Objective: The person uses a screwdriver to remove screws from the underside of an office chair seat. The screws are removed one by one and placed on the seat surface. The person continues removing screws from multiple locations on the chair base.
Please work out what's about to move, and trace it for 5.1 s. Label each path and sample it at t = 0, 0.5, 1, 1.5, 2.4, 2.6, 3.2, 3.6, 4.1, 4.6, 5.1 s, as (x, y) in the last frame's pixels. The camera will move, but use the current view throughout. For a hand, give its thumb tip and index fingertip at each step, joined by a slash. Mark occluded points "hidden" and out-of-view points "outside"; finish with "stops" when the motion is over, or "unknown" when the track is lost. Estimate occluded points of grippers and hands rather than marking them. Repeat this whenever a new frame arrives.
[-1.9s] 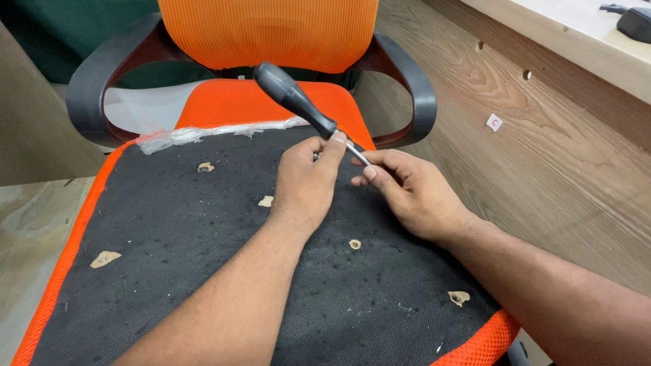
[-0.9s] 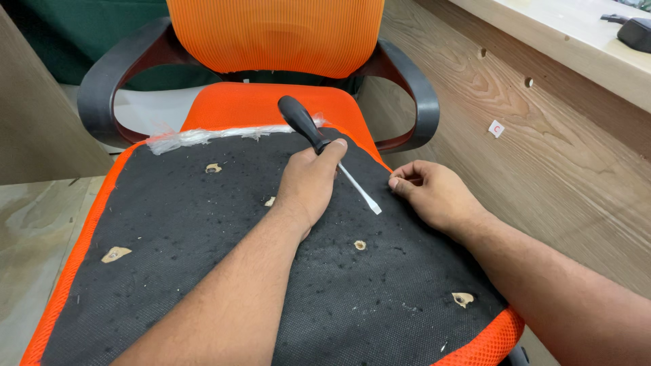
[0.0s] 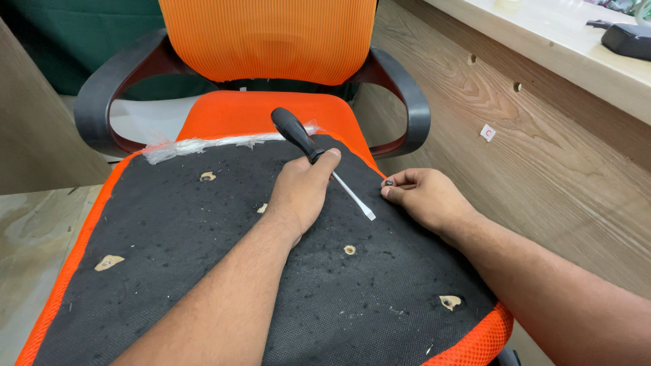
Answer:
black-handled flathead screwdriver: (318, 160) (319, 162) (322, 163) (323, 162) (325, 164) stops
left hand: (335, 152)/(336, 183) (335, 155)/(335, 185) (338, 156)/(335, 188) (338, 157)/(335, 189) (339, 160)/(337, 189) (341, 159)/(337, 181) (340, 163)/(338, 187) (345, 164)/(338, 189) stops
right hand: (381, 190)/(383, 196) (382, 195)/(389, 197) (381, 189)/(376, 192) (378, 193)/(385, 197) (380, 190)/(380, 187) (380, 188)/(378, 193) (378, 190)/(382, 195) (376, 191)/(384, 196) (381, 189)/(382, 195) (379, 184)/(379, 183) (379, 191)/(384, 197)

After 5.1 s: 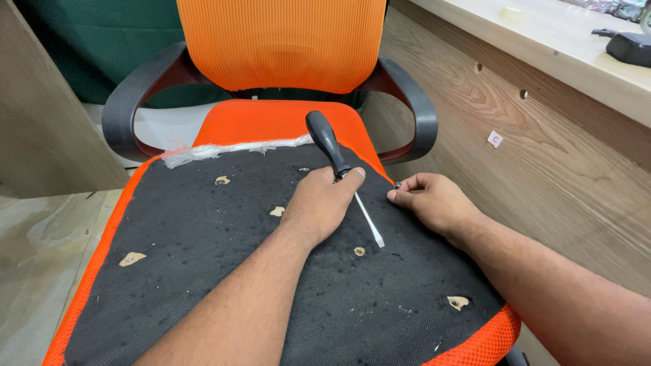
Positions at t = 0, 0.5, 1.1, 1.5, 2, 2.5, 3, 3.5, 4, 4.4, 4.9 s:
black-handled flathead screwdriver: (343, 172) (345, 173) (345, 173) (345, 173) (344, 172) (345, 173) (336, 168) (327, 181) (352, 176) (393, 185) (410, 181)
single dark metal screw: (398, 185) (397, 185) (400, 186) (399, 185) (399, 184) (399, 181) (389, 169) (363, 181) hidden hidden hidden
left hand: (357, 173)/(353, 200) (360, 172)/(353, 198) (360, 175)/(354, 200) (360, 173)/(353, 200) (358, 174)/(354, 201) (360, 174)/(352, 202) (354, 166)/(354, 189) (332, 160)/(359, 173) (368, 171)/(378, 191) (399, 196)/(372, 207) (306, 188)/(291, 192)
right hand: (392, 196)/(397, 202) (396, 191)/(390, 194) (394, 193)/(395, 199) (395, 194)/(390, 196) (394, 191)/(389, 195) (392, 187)/(392, 194) (391, 181)/(389, 178) (375, 192)/(372, 186) (381, 161)/(362, 179) (389, 158)/(371, 178) (406, 155)/(394, 175)

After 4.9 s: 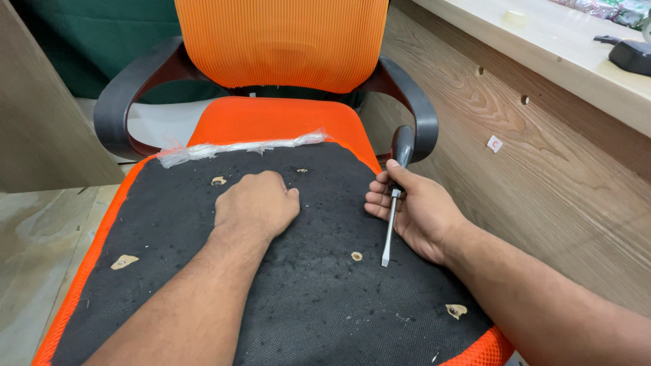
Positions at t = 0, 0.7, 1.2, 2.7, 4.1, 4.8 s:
black-handled flathead screwdriver: (397, 187) (371, 182) (335, 138) (352, 150) (336, 118) (328, 123)
orange seat cushion with black underside: (279, 263) (277, 263) (276, 277) (277, 278) (266, 283) (266, 283)
left hand: (293, 192)/(277, 196) (270, 191)/(268, 194) (275, 216)/(273, 214) (290, 209)/(281, 209) (301, 185)/(299, 188) (309, 181)/(294, 179)
right hand: (394, 161)/(381, 180) (347, 162)/(358, 191) (332, 120)/(326, 137) (352, 136)/(343, 141) (328, 131)/(332, 116) (317, 144)/(315, 131)

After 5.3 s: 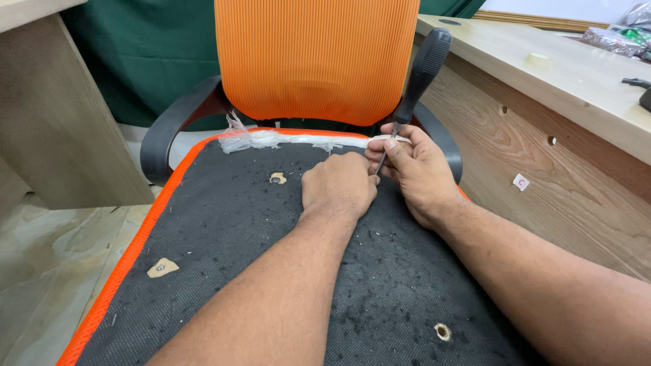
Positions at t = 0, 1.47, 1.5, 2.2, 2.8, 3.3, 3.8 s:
right hand: (390, 137)/(383, 131) (390, 146)/(379, 144) (389, 146)/(379, 145) (387, 145)/(379, 144) (391, 146)/(380, 141) (384, 144)/(378, 142) (384, 148)/(385, 133)

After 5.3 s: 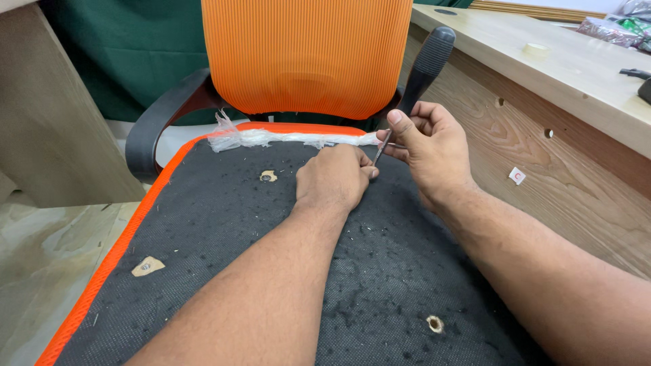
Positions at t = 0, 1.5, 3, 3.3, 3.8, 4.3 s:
left hand: (377, 174)/(367, 174) (366, 183)/(350, 169) (363, 182)/(359, 171) (361, 183)/(359, 173) (360, 184)/(361, 175) (362, 183)/(361, 179)
right hand: (396, 112)/(400, 112) (394, 111)/(394, 102) (378, 141)/(372, 135) (381, 139)/(373, 135) (378, 141)/(375, 135) (376, 139)/(369, 139)

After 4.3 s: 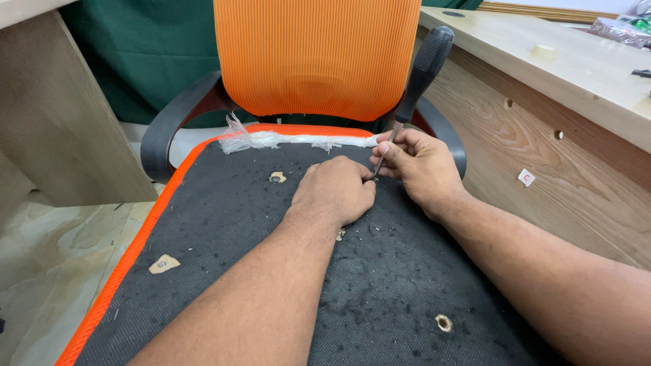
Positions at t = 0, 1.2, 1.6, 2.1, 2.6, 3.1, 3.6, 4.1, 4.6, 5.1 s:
black-handled flathead screwdriver: (403, 114) (418, 114) (410, 112) (401, 107) (384, 105) (402, 108) (395, 107) (408, 111) stops
left hand: (370, 186)/(369, 182) (378, 182)/(362, 181) (378, 181)/(370, 181) (380, 180)/(369, 178) (377, 173)/(361, 172) (375, 177)/(362, 173) (371, 180)/(360, 174) (380, 176)/(366, 175) (379, 179)/(363, 179) (378, 180)/(358, 179)
right hand: (384, 142)/(378, 142) (406, 115)/(408, 104) (400, 114)/(399, 102) (397, 109)/(400, 109) (381, 132)/(380, 129) (391, 133)/(381, 133) (386, 135)/(378, 133) (397, 126)/(388, 126) (402, 109)/(391, 107) (403, 111)/(395, 106)

